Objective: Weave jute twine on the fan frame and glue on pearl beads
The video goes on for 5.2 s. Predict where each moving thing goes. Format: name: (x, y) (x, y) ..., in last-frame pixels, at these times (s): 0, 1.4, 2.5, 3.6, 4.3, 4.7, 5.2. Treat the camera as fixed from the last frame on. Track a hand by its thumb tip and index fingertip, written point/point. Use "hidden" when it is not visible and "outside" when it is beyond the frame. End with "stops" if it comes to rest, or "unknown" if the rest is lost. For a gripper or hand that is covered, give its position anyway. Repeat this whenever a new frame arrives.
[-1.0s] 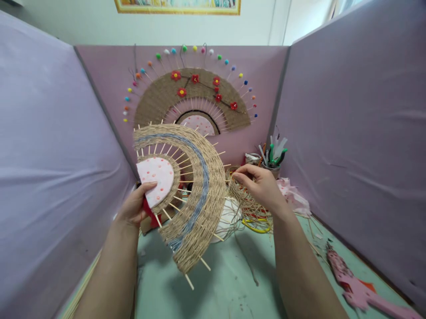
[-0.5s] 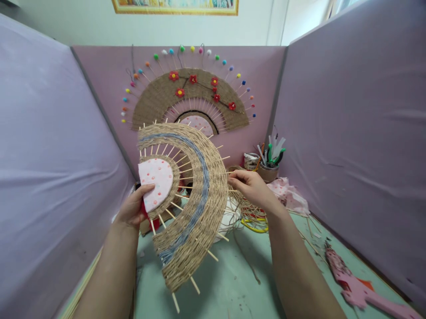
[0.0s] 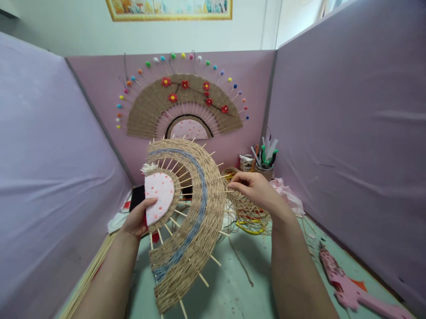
woven jute fan with blue stripe: (187, 204) (172, 223) (175, 230) hidden (178, 239) stops
jute twine strand: (228, 190) (216, 198) (220, 186) (221, 190) (225, 183) stops
left hand: (159, 202)/(164, 193) (139, 213)/(151, 199) (142, 217)/(152, 210) unknown
right hand: (228, 184)/(231, 190) (213, 194)/(213, 200) (225, 182)/(221, 187) (219, 186)/(221, 193) (227, 176)/(230, 181) (227, 177)/(225, 179) (222, 182)/(221, 189)

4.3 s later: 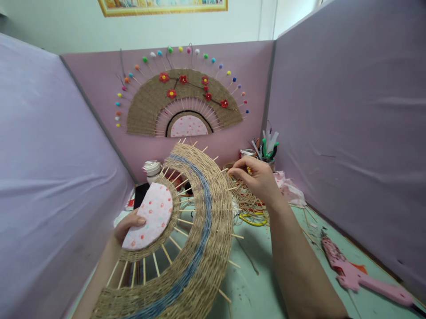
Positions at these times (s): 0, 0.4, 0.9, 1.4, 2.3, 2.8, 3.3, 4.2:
woven jute fan with blue stripe: (183, 232) (185, 233) (184, 232) (192, 236) (205, 242) (210, 267) (211, 273) (211, 264)
jute twine strand: (228, 175) (229, 174) (227, 175) (227, 171) (237, 172) (228, 193) (228, 191) (219, 187)
right hand: (230, 169)/(233, 173) (230, 169)/(228, 172) (225, 175)/(224, 182) (229, 172)/(224, 174) (238, 171)/(237, 172) (228, 196)/(231, 196) (228, 192)/(230, 190) (216, 192)/(219, 195)

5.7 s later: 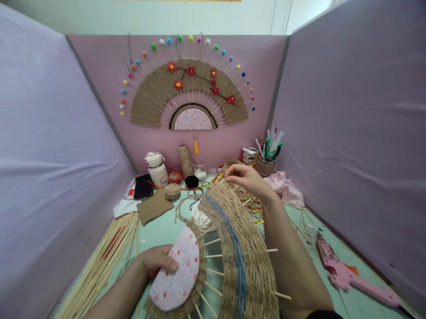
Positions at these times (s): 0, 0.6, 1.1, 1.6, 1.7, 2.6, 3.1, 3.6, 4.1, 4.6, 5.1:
woven jute fan with blue stripe: (214, 266) (215, 268) (212, 263) (218, 270) (221, 272) (216, 262) (217, 262) (220, 258) (222, 256) (222, 254) (221, 251)
left hand: (173, 270)/(187, 265) (173, 275)/(187, 269) (171, 270)/(187, 263) (173, 279)/(188, 272) (174, 279)/(189, 271) (174, 267)/(187, 261) (177, 265)/(189, 259) (183, 257)/(192, 252) (185, 254)/(193, 248) (185, 252)/(193, 247) (185, 250)/(193, 245)
right hand: (225, 179)/(226, 179) (223, 180)/(225, 185) (223, 180)/(224, 188) (218, 181)/(220, 185) (220, 179)/(220, 182) (228, 168)/(221, 180) (227, 170)/(222, 184) (228, 171)/(235, 184) (227, 171)/(228, 180) (226, 174)/(225, 184) (231, 167)/(225, 180)

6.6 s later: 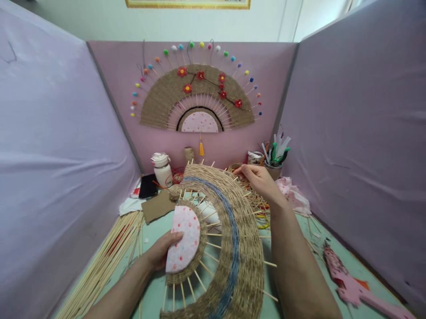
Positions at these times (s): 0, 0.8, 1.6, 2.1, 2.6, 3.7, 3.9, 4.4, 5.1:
woven jute fan with blue stripe: (216, 241) (203, 241) (199, 238) (196, 232) (191, 225) (185, 219) (188, 216) (189, 215) (186, 213)
jute twine strand: (234, 174) (220, 182) (221, 179) (216, 183) (218, 182) (209, 184) (207, 182) (208, 189) (214, 190)
left hand: (184, 235)/(191, 236) (172, 242)/(177, 242) (169, 237)/(171, 237) (165, 237)/(173, 234) (162, 233)/(167, 227) (160, 230)/(164, 224) (163, 231)/(168, 228) (165, 234)/(169, 229) (164, 234)/(163, 225)
right hand: (240, 165)/(233, 176) (223, 177)/(220, 191) (224, 175)/(221, 184) (221, 178)/(213, 186) (219, 179)/(217, 187) (208, 188)/(204, 185) (206, 185)/(203, 183) (207, 190)/(208, 197) (211, 193)/(215, 205)

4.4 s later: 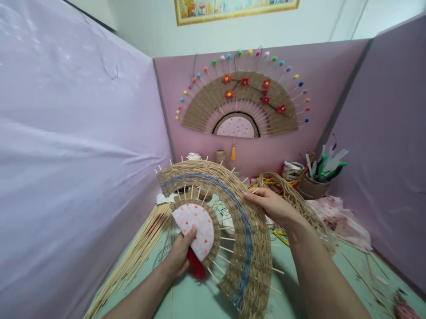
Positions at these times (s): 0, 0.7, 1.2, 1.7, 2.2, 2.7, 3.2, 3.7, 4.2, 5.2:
woven jute fan with blue stripe: (220, 215) (216, 213) (207, 207) (205, 206) (206, 205) (204, 203) (202, 202) (210, 167) (214, 162) (201, 157)
jute twine strand: (245, 193) (252, 195) (253, 191) (250, 194) (254, 197) (255, 206) (260, 212) (290, 183) (280, 179) (273, 187)
left hand: (198, 228)/(200, 225) (196, 229)/(194, 220) (189, 220)/(190, 214) (186, 220)/(188, 212) (184, 219)/(188, 211) (185, 219)/(189, 210) (182, 218)/(185, 207) (190, 182)/(194, 174) (196, 171)/(199, 167) (190, 169)/(194, 166)
right hand: (244, 194)/(244, 202) (249, 198)/(251, 211) (255, 191)/(250, 193) (253, 195)/(250, 203) (257, 194)/(242, 198) (255, 208)/(253, 212) (265, 212)/(258, 219) (297, 186)/(285, 182) (281, 178)/(270, 173) (276, 185)/(270, 186)

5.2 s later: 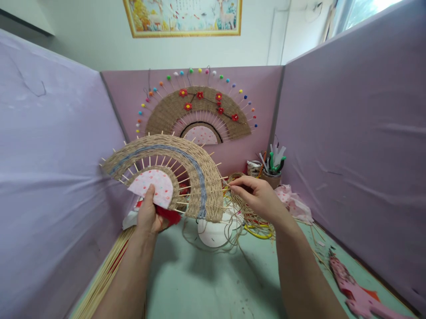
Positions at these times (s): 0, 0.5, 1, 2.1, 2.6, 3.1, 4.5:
woven jute fan with blue stripe: (166, 171) (172, 171) (176, 174) (174, 174) (174, 174) (177, 174) (182, 181)
jute twine strand: (230, 190) (230, 196) (229, 199) (228, 207) (226, 209) (229, 201) (215, 203)
left hand: (154, 186)/(160, 181) (158, 187)/(161, 182) (162, 189)/(165, 184) (163, 190)/(163, 185) (162, 190)/(165, 185) (164, 189)/(170, 185) (164, 188)/(179, 185)
right hand: (232, 187)/(227, 189) (234, 195)/(229, 195) (231, 196)/(225, 196) (229, 203)/(228, 209) (228, 209)/(226, 215) (232, 193)/(235, 197) (219, 196)/(217, 201)

